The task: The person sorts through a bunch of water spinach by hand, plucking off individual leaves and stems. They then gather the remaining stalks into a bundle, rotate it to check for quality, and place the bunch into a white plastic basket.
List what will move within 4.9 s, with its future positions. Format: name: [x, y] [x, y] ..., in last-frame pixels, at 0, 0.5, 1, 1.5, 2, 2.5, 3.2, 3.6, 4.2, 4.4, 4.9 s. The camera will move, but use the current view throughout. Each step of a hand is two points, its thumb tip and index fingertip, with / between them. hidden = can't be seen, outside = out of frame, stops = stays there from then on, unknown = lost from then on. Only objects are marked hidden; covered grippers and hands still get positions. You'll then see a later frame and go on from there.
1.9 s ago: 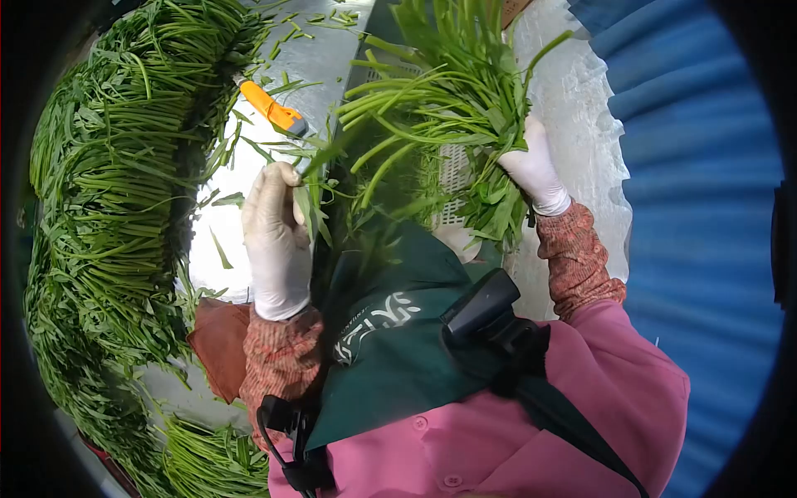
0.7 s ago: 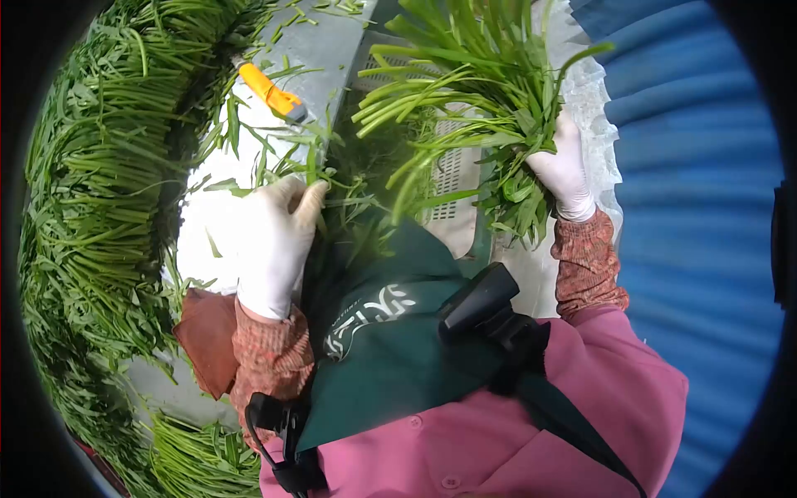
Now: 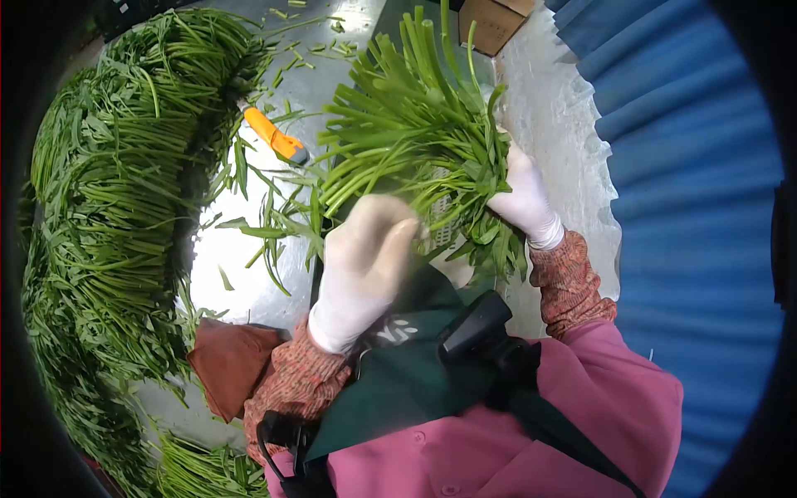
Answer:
bunch of water spinach: [455, 143] [443, 157] [438, 160] [440, 156] [418, 172] [443, 152] [430, 167] [422, 179] [411, 186] [407, 198] [413, 203]
left hand: [407, 221]/[406, 222] [369, 182]/[363, 171] [401, 189]/[388, 149] [377, 234]/[374, 231] [375, 169]/[369, 171] [304, 234]/[305, 218] [316, 226]/[327, 247] [329, 235]/[330, 197] [273, 221]/[276, 194] [307, 200]/[315, 168] [291, 188]/[287, 180]
right hand: [475, 175]/[480, 132] [463, 183]/[473, 124] [466, 190]/[463, 125] [471, 183]/[467, 115] [461, 177]/[430, 130] [501, 161]/[476, 115] [485, 173]/[457, 123] [472, 171]/[436, 129] [458, 171]/[427, 139] [446, 183]/[407, 155] [460, 188]/[426, 165]

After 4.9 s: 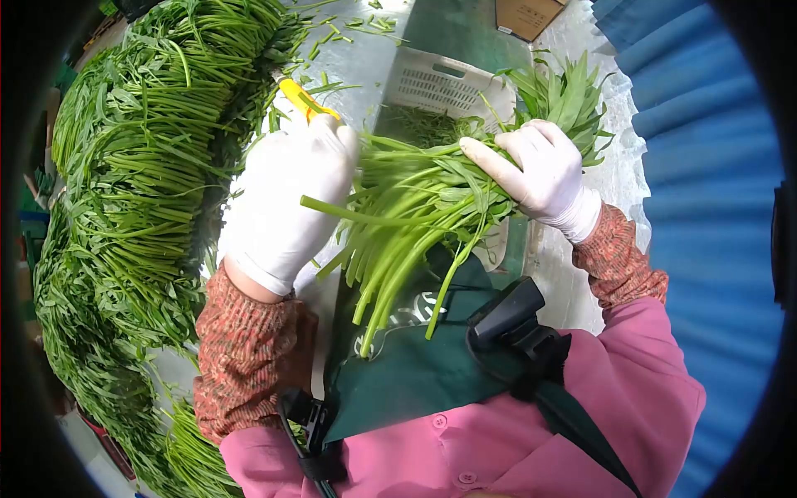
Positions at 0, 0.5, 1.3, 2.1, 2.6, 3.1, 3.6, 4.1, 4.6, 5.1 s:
bunch of water spinach: [455, 181] [463, 175] [460, 181] [485, 166] [489, 168] [487, 179] [490, 170] [482, 188] [482, 191] [489, 177]
left hand: [329, 157]/[326, 149] [272, 124]/[286, 78] [384, 129]/[390, 130] [384, 162]/[411, 135] [343, 148]/[357, 129] [419, 179]/[457, 148] [269, 106]/[275, 94] [376, 168]/[392, 123] [408, 168]/[414, 161] [334, 165]/[348, 142]
right hand: [502, 168]/[470, 142] [518, 164]/[492, 136] [510, 165]/[477, 143] [539, 152]/[505, 119] [545, 157]/[507, 119] [520, 164]/[483, 126] [548, 157]/[513, 114] [533, 171]/[504, 138] [530, 172]/[504, 142] [544, 165]/[526, 130]

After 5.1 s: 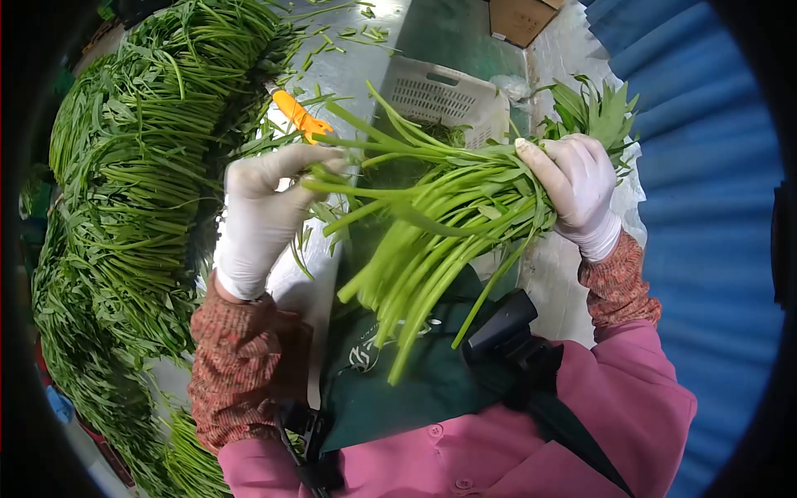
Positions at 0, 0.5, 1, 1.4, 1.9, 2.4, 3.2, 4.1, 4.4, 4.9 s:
bunch of water spinach: [479, 189] [461, 201] [455, 195] [460, 191] [456, 199] [452, 196] [462, 185] [455, 183] [446, 183] [441, 191]
left hand: [325, 181]/[338, 157] [369, 199]/[377, 161] [382, 181]/[388, 176] [376, 168]/[383, 158] [379, 180]/[381, 169] [365, 181]/[377, 173] [333, 211]/[351, 194] [374, 224]/[370, 214] [384, 244]/[372, 189] [375, 200]/[384, 183]
right hand: [535, 176]/[516, 142] [513, 179]/[492, 149] [502, 178]/[481, 149] [503, 176]/[483, 141] [503, 177]/[474, 146] [500, 174]/[469, 144] [514, 168]/[486, 131] [507, 170]/[476, 128] [510, 166]/[478, 121] [502, 177]/[471, 132]

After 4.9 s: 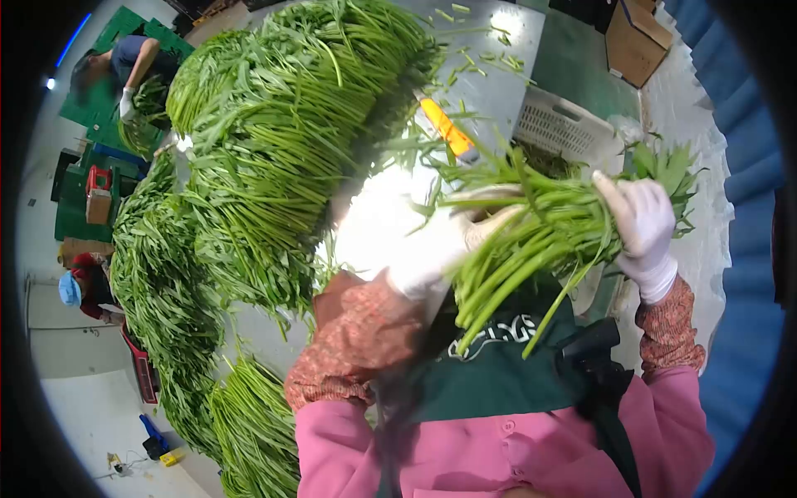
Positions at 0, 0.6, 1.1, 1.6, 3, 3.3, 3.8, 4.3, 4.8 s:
bunch of water spinach: [567, 218] [553, 229] [561, 225] [563, 236] [588, 212] [576, 213] [570, 211] [569, 214] [573, 219]
left hand: [522, 212]/[526, 201] [520, 219]/[528, 206] [484, 221]/[478, 201] [482, 247]/[486, 240] [550, 176]/[534, 168] [545, 171]/[539, 197] [522, 179]/[513, 182] [395, 123]/[411, 133] [494, 173]/[490, 140]
right hand: [615, 216]/[598, 172] [593, 223]/[567, 186] [605, 218]/[586, 179] [591, 228]/[585, 188] [589, 244]/[579, 181] [578, 248]/[567, 204] [578, 255]/[566, 209] [580, 252]/[569, 211] [582, 255]/[572, 217]

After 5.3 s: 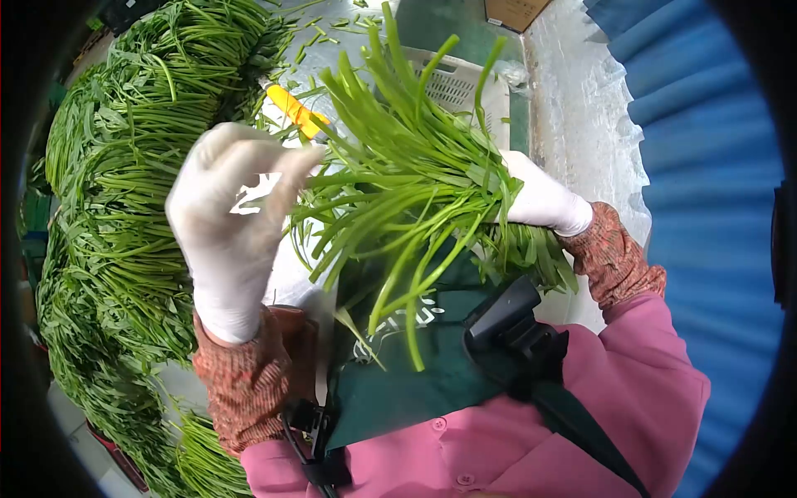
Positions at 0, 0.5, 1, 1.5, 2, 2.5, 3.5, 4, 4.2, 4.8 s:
bunch of water spinach: [455, 181] [448, 186] [443, 170] [456, 181] [469, 151] [458, 158] [449, 161] [482, 149] [482, 146] [471, 154]
left hand: [314, 154]/[296, 149] [344, 175]/[366, 149] [222, 126]/[215, 123] [387, 170]/[415, 158] [255, 150]/[255, 131] [373, 176]/[343, 149] [382, 148]/[394, 152] [169, 155]/[186, 140] [232, 148]/[207, 107] [363, 178]/[351, 148]
right hand: [472, 207]/[449, 167] [464, 214]/[440, 169] [483, 190]/[466, 135] [493, 184]/[457, 131] [513, 163]/[500, 102] [496, 178]/[476, 109] [475, 180]/[466, 111] [517, 163]/[521, 106] [517, 165]/[524, 103] [502, 173]/[508, 106]

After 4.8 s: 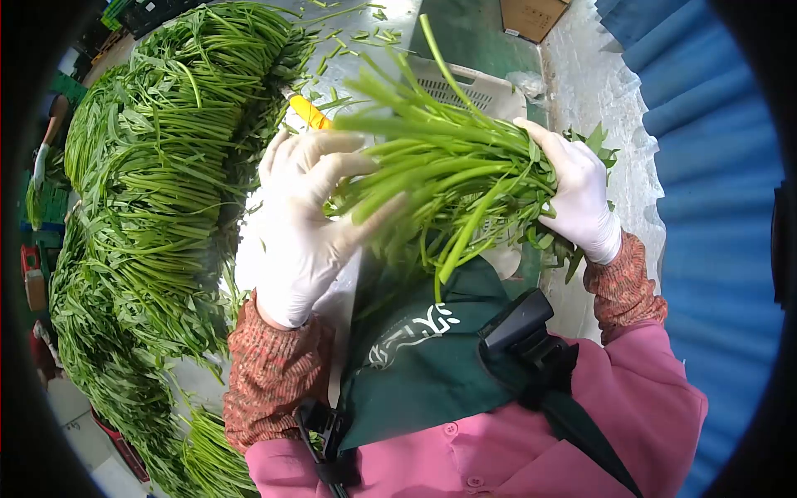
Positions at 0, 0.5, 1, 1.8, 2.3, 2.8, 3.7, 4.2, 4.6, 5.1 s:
bunch of water spinach: [486, 168] [481, 170] [481, 181] [471, 193] [481, 187] [474, 195] [520, 139] [530, 146] [520, 151] [516, 157]
left hand: [383, 190]/[372, 161] [352, 174]/[359, 165] [209, 145]/[235, 147] [362, 154]/[366, 141] [237, 144]/[257, 139] [379, 214]/[402, 197] [287, 184]/[285, 172] [384, 209]/[375, 201] [367, 164]/[361, 156] [352, 200]/[348, 184]
right hand: [515, 186]/[521, 122] [509, 189]/[515, 123] [524, 193]/[519, 128] [532, 189]/[507, 138] [544, 185]/[515, 135] [514, 197]/[494, 144] [532, 170]/[521, 146] [537, 189]/[522, 155] [525, 199]/[515, 170] [517, 193]/[503, 177]

